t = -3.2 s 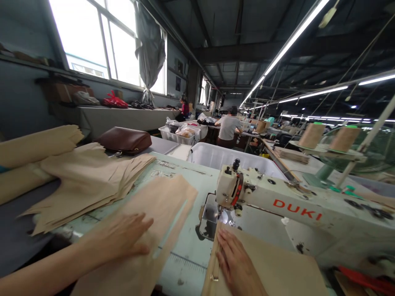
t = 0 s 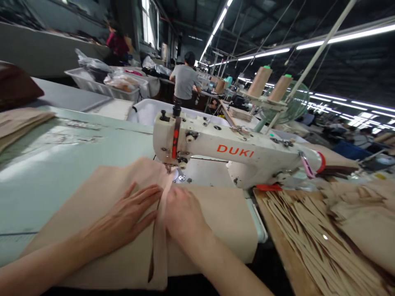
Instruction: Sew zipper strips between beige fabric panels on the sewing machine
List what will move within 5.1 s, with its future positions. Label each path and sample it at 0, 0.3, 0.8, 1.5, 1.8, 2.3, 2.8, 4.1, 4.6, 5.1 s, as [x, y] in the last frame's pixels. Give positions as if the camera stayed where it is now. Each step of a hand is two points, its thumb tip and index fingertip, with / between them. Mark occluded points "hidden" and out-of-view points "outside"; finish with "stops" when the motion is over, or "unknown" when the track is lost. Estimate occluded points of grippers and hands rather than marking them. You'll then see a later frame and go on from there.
beige fabric panel with slit: [111, 222] [117, 228] [121, 205] [123, 204] [122, 221] [109, 230] [67, 235] [94, 234] [95, 233] [109, 222]
beige fabric panel with zipper: [210, 226] [214, 225] [213, 199] [211, 194] [213, 209] [214, 221] [210, 225] [212, 219] [213, 220] [218, 215]
left hand: [154, 212]/[166, 195] [157, 215]/[167, 193] [164, 199]/[173, 177] [164, 198]/[172, 176] [161, 206]/[168, 184] [128, 288]/[155, 265] [111, 245]/[133, 239] [123, 289]/[147, 289] [133, 290]/[158, 272] unknown
right hand: [171, 201]/[167, 194] [177, 195]/[166, 186] [179, 185]/[169, 176] [179, 184]/[168, 175] [181, 191]/[173, 180] [174, 259]/[168, 278] [170, 246]/[159, 247] [163, 264]/[153, 267] [175, 264]/[161, 273] [176, 226]/[156, 213]

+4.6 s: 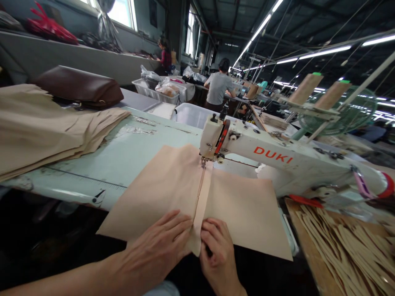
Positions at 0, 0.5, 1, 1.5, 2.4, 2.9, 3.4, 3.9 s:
beige fabric panel with slit: [159, 196] [164, 192] [164, 187] [169, 175] [173, 175] [176, 163] [179, 155] [180, 152]
beige fabric panel with zipper: [244, 212] [247, 210] [242, 194] [242, 192] [247, 185] [243, 178] [243, 174] [243, 172]
right hand: [210, 237]/[199, 239] [208, 211]/[195, 195] [208, 198]/[197, 186] [210, 187]/[198, 175] [209, 165]/[208, 165] [213, 171]/[205, 169] [214, 169]/[208, 170] [214, 165]/[208, 166]

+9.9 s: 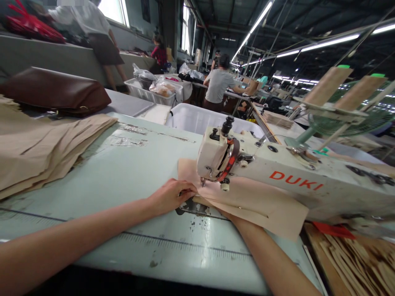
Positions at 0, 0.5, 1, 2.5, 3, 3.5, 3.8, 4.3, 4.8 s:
beige fabric panel with slit: [244, 201] [244, 201] [237, 203] [237, 190] [236, 191] [239, 189] [238, 191] [237, 189] [240, 193]
left hand: [194, 192]/[198, 195] [194, 204]/[199, 199] [190, 236]/[201, 203] [195, 221]/[207, 192] [195, 220]/[207, 192] [195, 219]/[207, 196] [194, 219]/[208, 193] [194, 217]/[206, 191] [197, 223]/[208, 191]

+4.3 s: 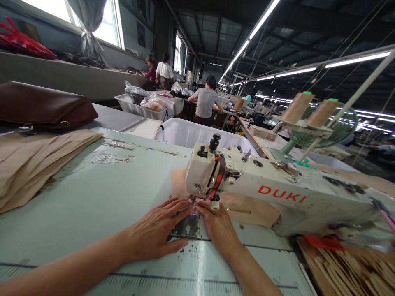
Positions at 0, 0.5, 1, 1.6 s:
beige fabric panel with slit: [228, 206] [232, 209] [243, 247] outside
left hand: [183, 242]/[196, 209] [186, 250]/[199, 210] outside outside
right hand: [205, 213]/[193, 205] [205, 212]/[193, 206] [220, 285]/[210, 274] [198, 280]/[191, 278]

